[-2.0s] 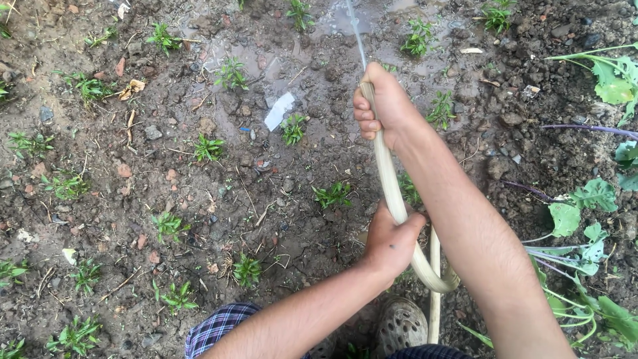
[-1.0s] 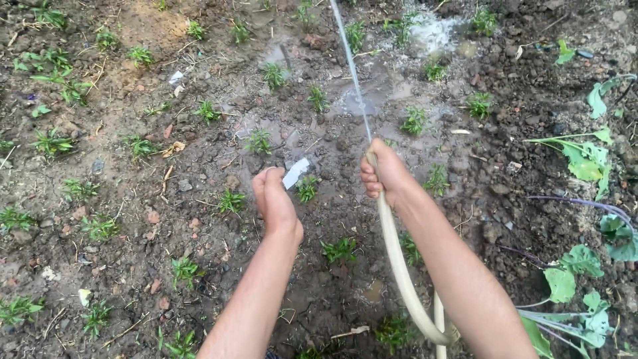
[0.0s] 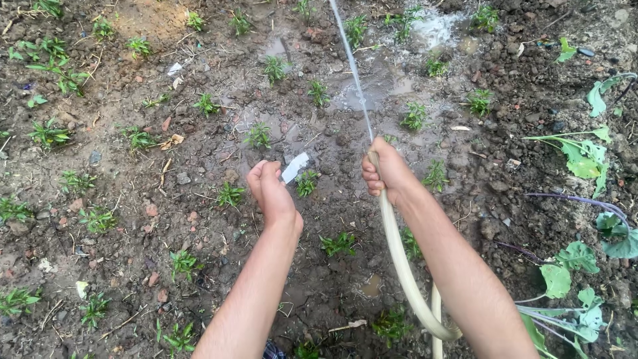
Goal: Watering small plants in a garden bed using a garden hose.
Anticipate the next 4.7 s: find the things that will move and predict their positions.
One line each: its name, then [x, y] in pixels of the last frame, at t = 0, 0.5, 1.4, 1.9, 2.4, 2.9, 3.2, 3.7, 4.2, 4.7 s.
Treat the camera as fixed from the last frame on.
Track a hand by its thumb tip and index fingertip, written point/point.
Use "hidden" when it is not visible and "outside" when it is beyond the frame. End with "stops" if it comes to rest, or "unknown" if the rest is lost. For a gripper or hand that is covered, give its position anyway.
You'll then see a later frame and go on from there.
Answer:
right hand: [370, 148]/[375, 167] [371, 148]/[375, 167] [369, 150]/[373, 168] [367, 151]/[372, 169] [367, 151]/[371, 169] [366, 151]/[371, 168] [338, 156]/[347, 180] [338, 165]/[347, 186] stops

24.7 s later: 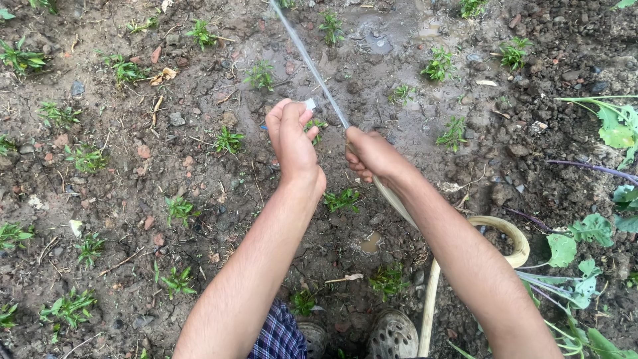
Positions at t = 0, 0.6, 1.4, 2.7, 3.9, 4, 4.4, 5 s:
cream garden hose: [414, 222] [414, 224] [474, 228] [526, 236] [520, 237] [520, 236] [517, 234] [526, 238]
left hand: [299, 106]/[292, 100] [298, 108]/[293, 103] [304, 111]/[299, 104] [312, 117]/[305, 112] [314, 118]/[308, 112] stops
right hand: [347, 134]/[358, 159] [347, 138]/[358, 163] [456, 85]/[450, 104] [592, 57]/[563, 95] [558, 64]/[533, 101] [560, 61]/[533, 100] [538, 68]/[520, 103] [557, 60]/[541, 94]

